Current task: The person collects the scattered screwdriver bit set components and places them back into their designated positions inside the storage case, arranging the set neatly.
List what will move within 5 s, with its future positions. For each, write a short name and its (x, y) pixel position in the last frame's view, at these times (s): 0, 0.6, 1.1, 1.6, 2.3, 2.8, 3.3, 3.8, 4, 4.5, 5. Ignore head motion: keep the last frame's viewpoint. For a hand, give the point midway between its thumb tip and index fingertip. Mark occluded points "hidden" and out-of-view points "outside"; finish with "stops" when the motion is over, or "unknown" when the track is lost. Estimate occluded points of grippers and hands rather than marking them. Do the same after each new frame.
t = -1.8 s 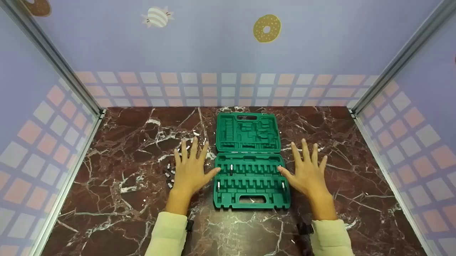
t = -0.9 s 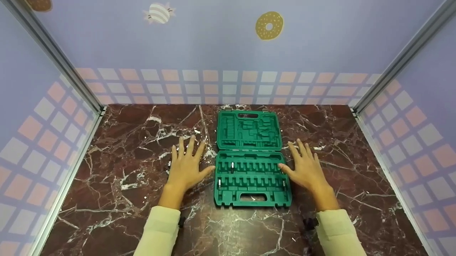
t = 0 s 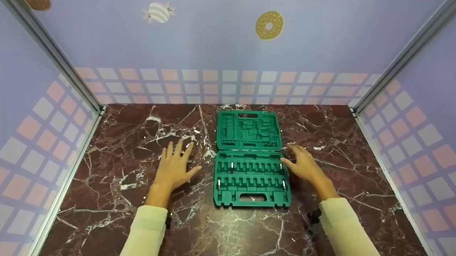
silver socket with black bit: hidden hidden hidden (163, 170) (163, 170) (163, 170) (164, 171) (164, 171) (164, 171) (165, 171) (173, 167)
left hand: (194, 151) (184, 150) (176, 152) (168, 156) (165, 166) (166, 169) (167, 170) (167, 170) (167, 170) (167, 168) (174, 165)

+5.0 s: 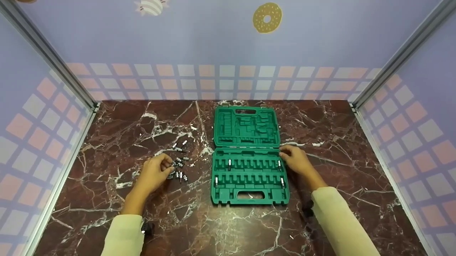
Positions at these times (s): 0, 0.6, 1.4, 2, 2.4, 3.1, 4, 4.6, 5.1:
silver socket with black bit: (169, 165) (182, 163) (213, 158) (233, 160) (245, 162) (260, 166) (273, 172) (276, 178) (275, 180)
left hand: (170, 163) (184, 160) (216, 158) (236, 159) (249, 161) (264, 167) (274, 172) stops

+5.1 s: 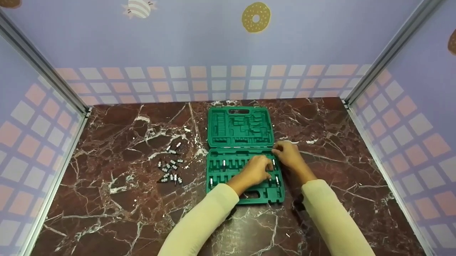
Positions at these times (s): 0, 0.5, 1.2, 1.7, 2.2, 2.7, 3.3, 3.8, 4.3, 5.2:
left hand: (270, 172) (270, 171) (269, 171) (264, 168) (252, 166) (238, 165) (211, 162) (189, 168) (176, 177) (165, 179)

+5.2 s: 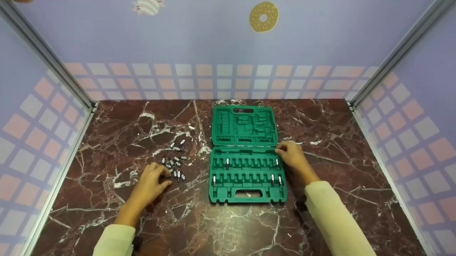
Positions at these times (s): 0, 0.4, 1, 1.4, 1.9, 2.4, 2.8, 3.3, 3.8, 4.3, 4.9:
silver socket with black bit: (166, 176) (166, 176) (165, 175) (166, 175) (177, 169) (192, 166) (205, 163) (223, 159) (241, 162) (254, 165) (263, 172)
left hand: (169, 176) (168, 173) (167, 174) (170, 172) (180, 167) (196, 163) (208, 161) (225, 158) (242, 159) (255, 163) (264, 172)

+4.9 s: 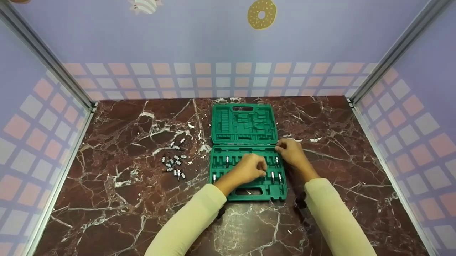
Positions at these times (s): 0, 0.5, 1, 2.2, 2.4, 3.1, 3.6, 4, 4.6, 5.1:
left hand: (264, 169) (265, 170) (265, 168) (260, 160) (256, 158) (229, 150) (195, 144) (173, 144) (162, 151) (162, 154)

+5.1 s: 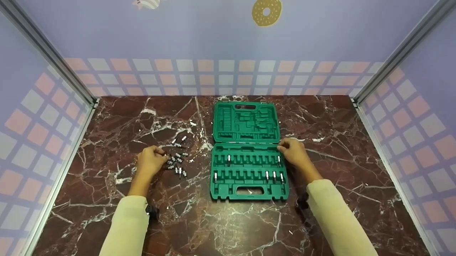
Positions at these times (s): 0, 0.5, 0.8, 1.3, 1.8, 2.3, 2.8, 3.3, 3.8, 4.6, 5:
silver socket with black bit: (164, 156) (161, 155) (160, 155) (157, 155) (162, 149) (174, 145) (191, 143) (209, 147) (232, 156) (254, 170) (258, 172)
left hand: (164, 152) (160, 152) (158, 152) (157, 151) (162, 145) (173, 142) (190, 141) (209, 145) (231, 154) (253, 167) (258, 169)

